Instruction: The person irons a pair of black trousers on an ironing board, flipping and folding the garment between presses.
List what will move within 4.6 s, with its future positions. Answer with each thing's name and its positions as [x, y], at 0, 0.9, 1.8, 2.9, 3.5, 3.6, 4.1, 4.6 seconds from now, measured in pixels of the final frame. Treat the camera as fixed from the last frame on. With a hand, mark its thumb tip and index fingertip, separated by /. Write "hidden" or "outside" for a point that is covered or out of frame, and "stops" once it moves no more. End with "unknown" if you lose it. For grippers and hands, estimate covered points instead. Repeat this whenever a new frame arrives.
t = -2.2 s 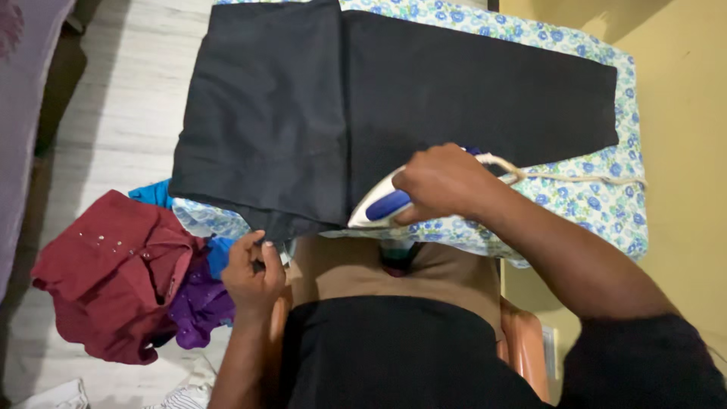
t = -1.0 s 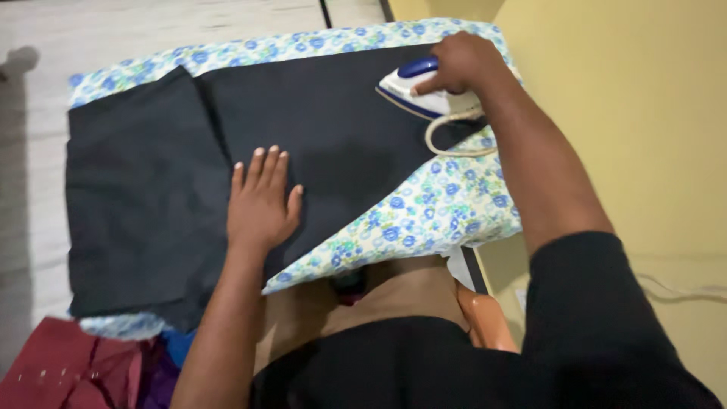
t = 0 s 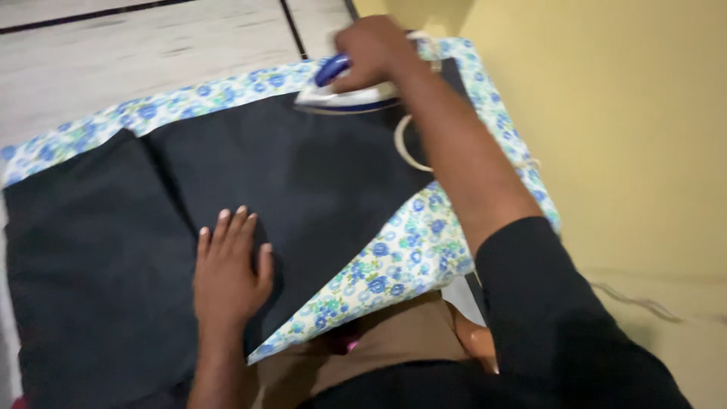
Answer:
black trousers: [227, 193] [283, 205] [302, 200] [287, 211] [306, 202] [314, 201] [342, 190] [290, 210]
white and blue iron: [354, 89] [400, 94] [400, 94] [378, 159] [391, 165] [390, 164] [392, 161] [384, 160]
left hand: [262, 247]/[249, 217] [234, 223]/[224, 215] [272, 197]/[261, 178] [27, 357]/[55, 348] [56, 224]/[75, 220] [172, 192]/[185, 202] [297, 225]/[307, 200] outside
right hand: [335, 90]/[345, 55] [481, 69]/[492, 80] unknown

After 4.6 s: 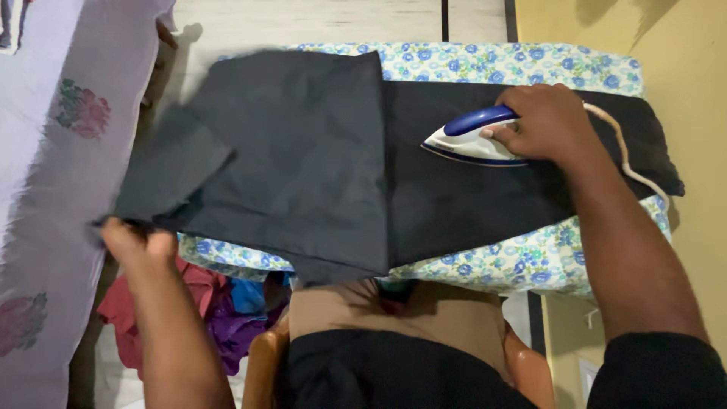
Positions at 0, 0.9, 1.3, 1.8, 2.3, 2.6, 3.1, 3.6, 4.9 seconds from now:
black trousers: [381, 170] [395, 174] [395, 164] [363, 169] [357, 177] [338, 152] [336, 164] [329, 215] [357, 171]
white and blue iron: [491, 136] [504, 140] [491, 143] [514, 129] [423, 156] [358, 193] [376, 231] [305, 166] [396, 139]
left hand: [124, 201]/[132, 176] [149, 202]/[146, 203] [408, 196]/[378, 180] [205, 221]/[203, 210] [195, 233]/[193, 230] [184, 236]/[187, 220] [177, 244]/[177, 224] [198, 286]/[188, 263] [313, 220]/[296, 188]
right hand: [485, 135]/[505, 112] [492, 138]/[518, 114] [473, 147]/[495, 113] [491, 131]/[512, 100] [401, 158]/[420, 132] [339, 204]/[357, 179] [363, 250]/[369, 224] [273, 167]/[302, 147] [371, 149]/[393, 127]

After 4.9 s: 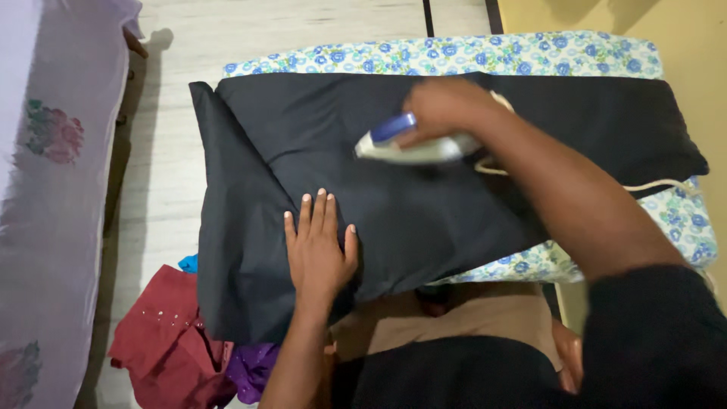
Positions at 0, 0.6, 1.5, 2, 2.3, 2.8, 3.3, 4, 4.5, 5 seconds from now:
black trousers: [409, 187] [409, 187] [409, 187] [441, 141] [450, 138] [459, 131] [450, 137] [408, 142] [400, 158] [402, 153]
white and blue iron: [418, 139] [346, 116] [423, 196] [423, 196] [423, 196] [423, 196] [423, 196] [463, 173] [439, 248] [397, 210]
left hand: [349, 229]/[329, 197] [343, 235]/[338, 230] [329, 223]/[329, 222] [295, 99]/[288, 85] [297, 82]/[289, 79] [266, 58]/[251, 73] [313, 49]/[304, 44] [259, 289]/[250, 291] [278, 302]/[272, 290] [286, 342]/[272, 316]
right hand: [401, 150]/[418, 126] [321, 122]/[337, 93] [536, 147]/[552, 119] [698, 151]/[694, 178] [726, 138]/outside outside outside [451, 165]/[459, 137] [430, 272]/[444, 244] [373, 209]/[405, 200]

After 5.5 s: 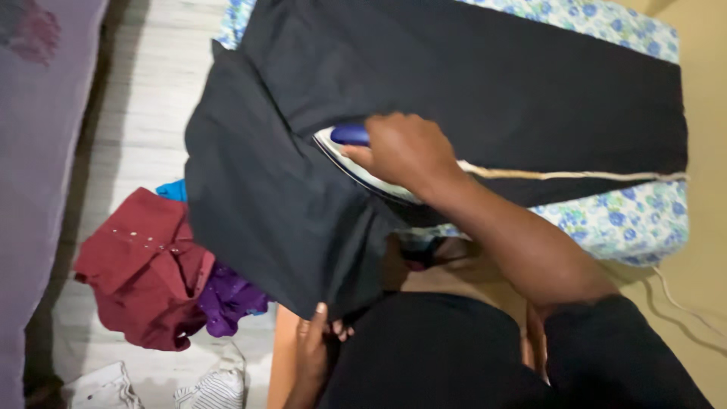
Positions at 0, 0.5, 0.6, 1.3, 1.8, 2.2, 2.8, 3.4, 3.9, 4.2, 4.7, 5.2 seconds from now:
black trousers: [403, 97] [409, 107] [410, 96] [394, 96] [367, 147] [356, 130] [390, 165] [430, 121] [407, 130] [417, 144] [413, 144] [411, 148]
white and blue iron: [371, 161] [318, 142] [353, 164] [451, 150] [317, 118] [296, 59] [370, 131] [520, 130] [471, 83] [364, 73] [304, 42] [301, 69]
left hand: [318, 307]/[328, 323] [349, 339]/[344, 345] [311, 315]/[311, 314] [172, 194]/[146, 203] [173, 241]/[157, 252] [168, 239]/[152, 251] [205, 163]/[191, 159] outside outside outside outside outside
right hand: [345, 155]/[378, 149] [284, 139]/[314, 120] [320, 163]/[351, 147] [423, 136]/[465, 133] [282, 123]/[307, 98] [259, 57]/[285, 27] [350, 144]/[372, 118] [505, 130]/[528, 115] [454, 86]/[478, 69] [352, 82]/[377, 59] [275, 40]/[303, 21] [275, 64]/[298, 47]

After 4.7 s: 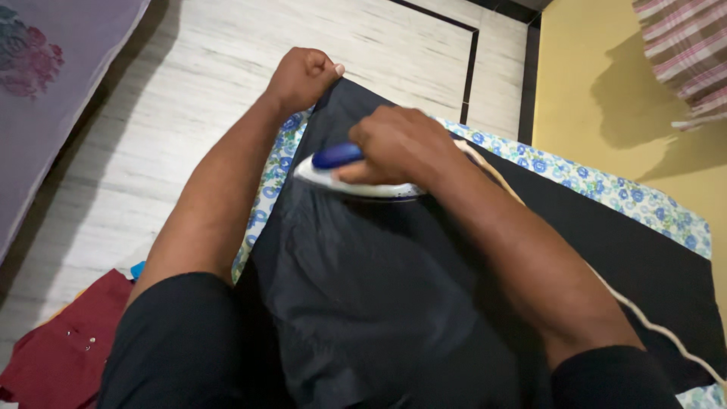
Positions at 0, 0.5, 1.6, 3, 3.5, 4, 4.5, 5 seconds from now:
black trousers: [432, 261] [427, 263] [425, 236] [425, 242] [447, 260] [447, 260] [447, 260] [446, 241]
white and blue iron: [361, 173] [352, 200] [474, 308] [618, 373] [663, 221] [657, 221] [665, 213] [665, 213]
left hand: [342, 70]/[331, 82] [343, 75]/[331, 84] [339, 69]/[327, 76] [347, 122]/[338, 110] [441, 390]/[453, 328] [461, 400]/[468, 343] outside outside
right hand: [337, 177]/[368, 157] [331, 202]/[358, 183] [475, 340]/[490, 313] [630, 397]/[647, 379] [662, 221]/[682, 211] [655, 220]/[691, 178] outside/[623, 391] outside

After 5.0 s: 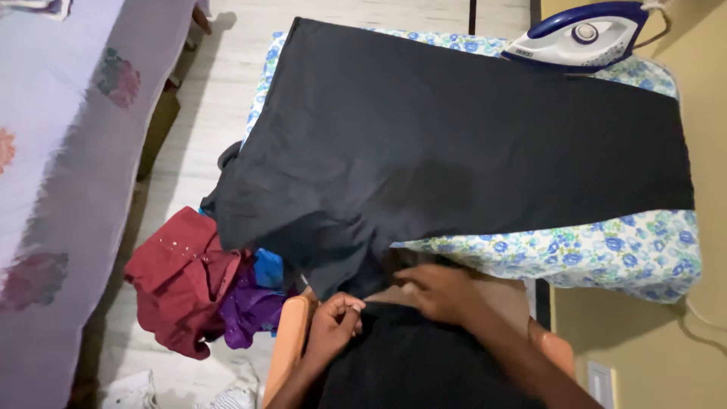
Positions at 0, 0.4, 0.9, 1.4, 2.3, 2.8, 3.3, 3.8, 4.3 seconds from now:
black trousers: [426, 148] [427, 143] [434, 139] [432, 151] [443, 141] [439, 131] [445, 139] [459, 142] [451, 149]
left hand: [355, 305]/[361, 305] [353, 329]/[357, 329] [254, 254]/[230, 228] [119, 273]/[120, 253] [189, 180]/[184, 176] [267, 247]/[227, 214] [224, 226]/[222, 216] [465, 98]/[483, 72] [392, 133]/[394, 91]
right hand: [411, 293]/[401, 275] [348, 315]/[328, 292] [383, 318]/[361, 281] [401, 290]/[397, 281] [448, 242]/[446, 231] [403, 273]/[401, 266] [428, 270]/[424, 264] [408, 322]/[411, 264] [611, 270]/[592, 234]

